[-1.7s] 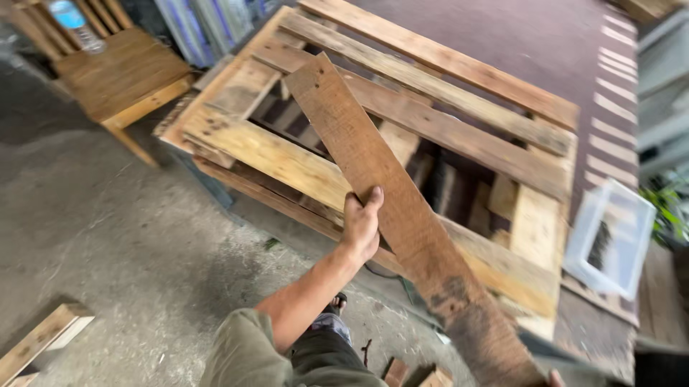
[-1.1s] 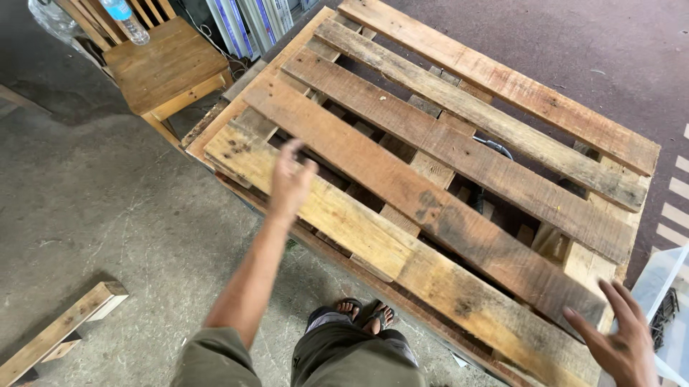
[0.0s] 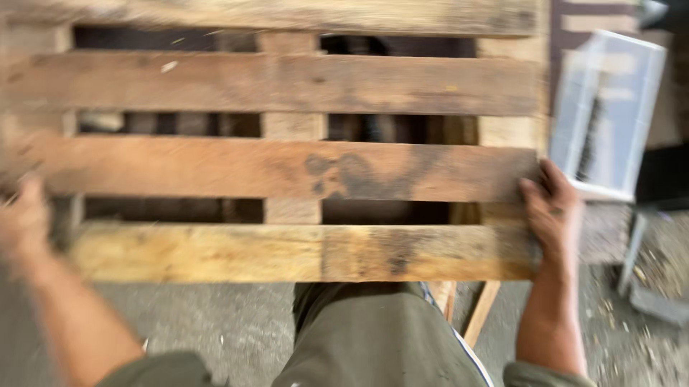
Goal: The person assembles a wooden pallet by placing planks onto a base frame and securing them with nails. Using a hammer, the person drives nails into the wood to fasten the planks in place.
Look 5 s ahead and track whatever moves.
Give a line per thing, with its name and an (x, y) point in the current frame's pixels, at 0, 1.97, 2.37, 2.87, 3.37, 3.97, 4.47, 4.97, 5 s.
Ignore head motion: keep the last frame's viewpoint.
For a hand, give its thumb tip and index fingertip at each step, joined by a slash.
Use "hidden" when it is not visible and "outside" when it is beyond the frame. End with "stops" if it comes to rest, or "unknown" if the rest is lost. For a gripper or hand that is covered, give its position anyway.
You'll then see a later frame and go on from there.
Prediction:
claw hammer with black wrapped handle: hidden hidden hidden hidden hidden (399, 186) (397, 275) (421, 295) (425, 301)
right hand: (527, 186)/(550, 163) (522, 177)/(537, 166) (546, 197)/(561, 172) (559, 229)/(556, 221) (525, 253)/(532, 239) (487, 315)/(499, 304) (418, 312)/(404, 284) (422, 322)/(415, 289) (425, 325)/(417, 291)

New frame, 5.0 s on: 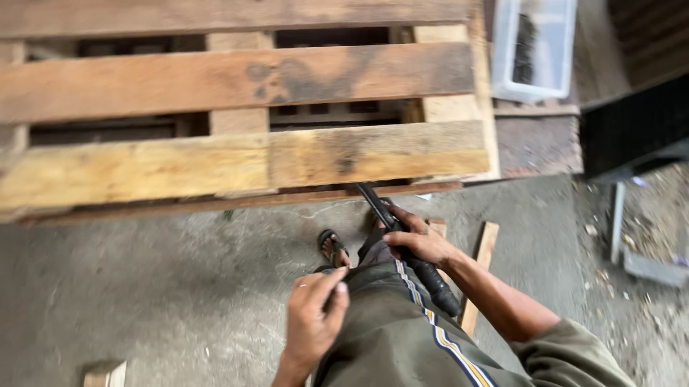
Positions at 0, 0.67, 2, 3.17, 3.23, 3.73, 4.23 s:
claw hammer with black wrapped handle: (394, 228) (523, 272) (527, 145) (527, 145) (527, 145) (527, 145) hidden
yellowish plank with dark patch: (248, 163) (248, 163) (271, 159) (267, 163) (267, 160) (273, 160) (273, 160)
left hand: (345, 286)/(345, 270) (444, 190)/(434, 143) (453, 190)/(457, 129) (451, 187)/(441, 113) (453, 185)/(443, 115) (451, 138)/(451, 108) (509, 130)/(516, 114)
right hand: (389, 236)/(382, 212) (528, 295)/(515, 260) (509, 181)/(502, 151) (507, 55)/(505, 51) (507, 53)/(503, 52) (543, 101)/(544, 102) (536, 129)/(523, 96)

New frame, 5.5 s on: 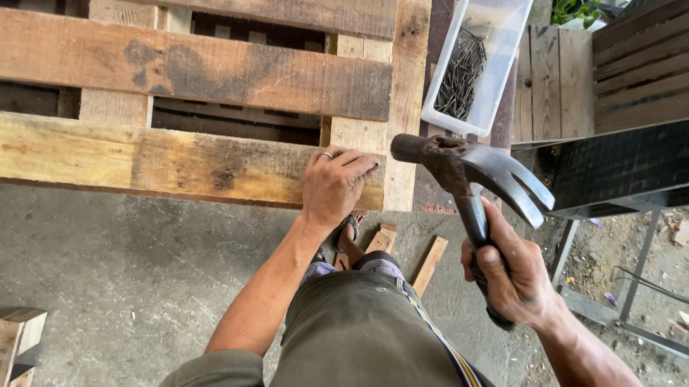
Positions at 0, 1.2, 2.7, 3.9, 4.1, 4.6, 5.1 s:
claw hammer with black wrapped handle: (477, 228) (467, 241) (466, 224) (477, 232) (457, 228) (486, 220) (465, 213)
left hand: (378, 170)/(377, 161) (323, 147)/(316, 147) (323, 150)/(315, 142) (322, 149)/(315, 133) (323, 147)/(314, 131) (322, 148)/(313, 126) (321, 147)/(312, 121)
right hand: (476, 244)/(475, 193) (477, 263)/(482, 216) (471, 246)/(474, 198) (450, 246)/(449, 222) (465, 245)/(461, 201) (476, 253)/(485, 203) (453, 234)/(450, 190)

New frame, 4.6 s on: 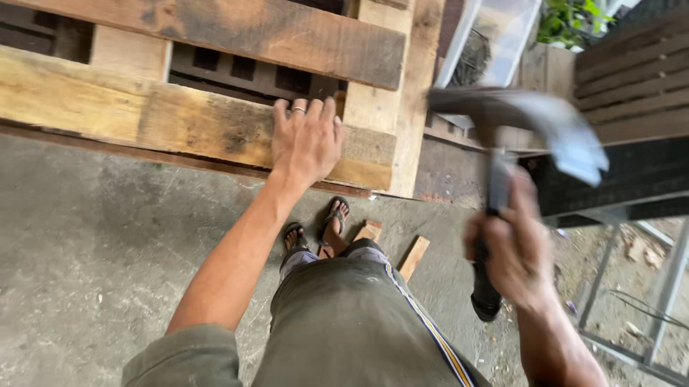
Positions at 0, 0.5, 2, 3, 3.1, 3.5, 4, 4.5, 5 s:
claw hammer with black wrapped handle: (495, 199) (474, 193) (470, 179) (470, 179) (470, 179) (471, 179) (560, 206) (576, 125) outside
left hand: (338, 120)/(330, 99) (337, 120)/(329, 94) (368, 15)/(343, 19) (344, 26)/(329, 22) (331, 28)/(317, 27) (310, 33)/(298, 32) (507, 65)/(505, 49) (485, 61)/(482, 57) (513, 11)/(498, 9)
right hand: (487, 227)/(501, 178) (463, 210)/(467, 167) (451, 11)/outside (576, 58)/(572, 37) (598, 98)/(595, 81) (489, 194)/(491, 163) (597, 211)/(573, 190) (605, 136)/(592, 119) outside

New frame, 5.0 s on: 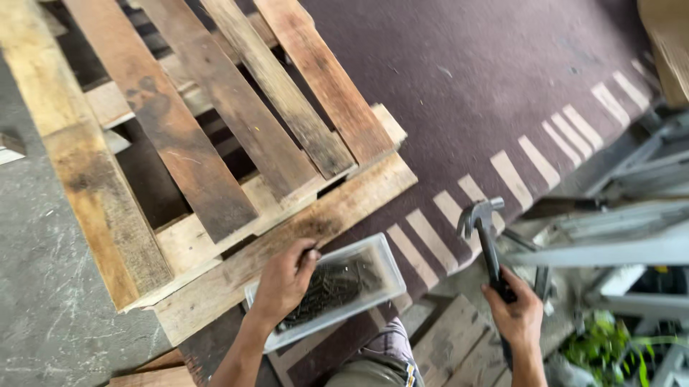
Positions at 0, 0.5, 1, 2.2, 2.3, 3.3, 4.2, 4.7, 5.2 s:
claw hammer with black wrapped handle: (493, 269) (462, 168) (469, 172) stops
orange-toned plank: (318, 65) (318, 65) (315, 30) (353, 102) (347, 102) (342, 103) (351, 109) (347, 113) (358, 118)
dark steel nail: (312, 248) (348, 165) (374, 142) (380, 140) (380, 144) (378, 143) (377, 143) (375, 142) (371, 139)
left hand: (314, 256)/(313, 247) (352, 167)/(344, 163) (376, 145)/(369, 144) (378, 145)/(375, 151) (378, 147)/(375, 153) (378, 146)/(373, 150) (379, 146)/(373, 149) (377, 144)/(372, 147) (372, 144)/(369, 148)
right hand: (485, 287)/(502, 269) (436, 168)/(437, 127) (397, 145)/(384, 103) (391, 112)/(379, 107) (386, 103)/(372, 101) (367, 96)/(355, 97) (383, 107)/(368, 111) stops

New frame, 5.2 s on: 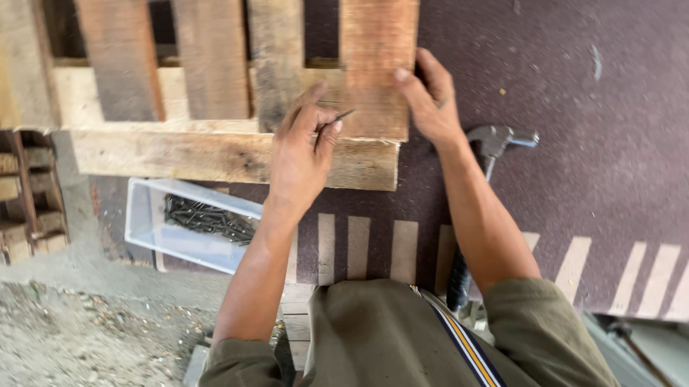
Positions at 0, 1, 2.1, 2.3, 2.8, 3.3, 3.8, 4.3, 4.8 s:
claw hammer with black wrapped handle: (472, 220) (472, 220) (472, 220) (472, 220) (472, 220) (472, 220) (472, 220) (473, 220) (490, 244)
orange-toned plank: (377, 59) (382, 31) (381, 11) (380, 0) outside (385, 1) outside outside outside
dark steel nail: (342, 116) hidden (365, 82) (326, 71) (376, 93) (347, 88) (388, 102) stops
left hand: (337, 125)/(330, 127) (350, 136)/(347, 152) (359, 103)/(362, 76) (328, 97)/(323, 68) (378, 103)/(381, 93) (353, 98)/(350, 87) (388, 107)/(392, 97) stops
right hand: (399, 72)/(394, 59) (404, 74)/(397, 60) (387, 101)/(405, 50) (389, 100)/(406, 51) (395, 102)/(403, 49) (400, 101)/(405, 49) (398, 102)/(403, 50) (450, 164)/(477, 133) (478, 246)/(503, 209)

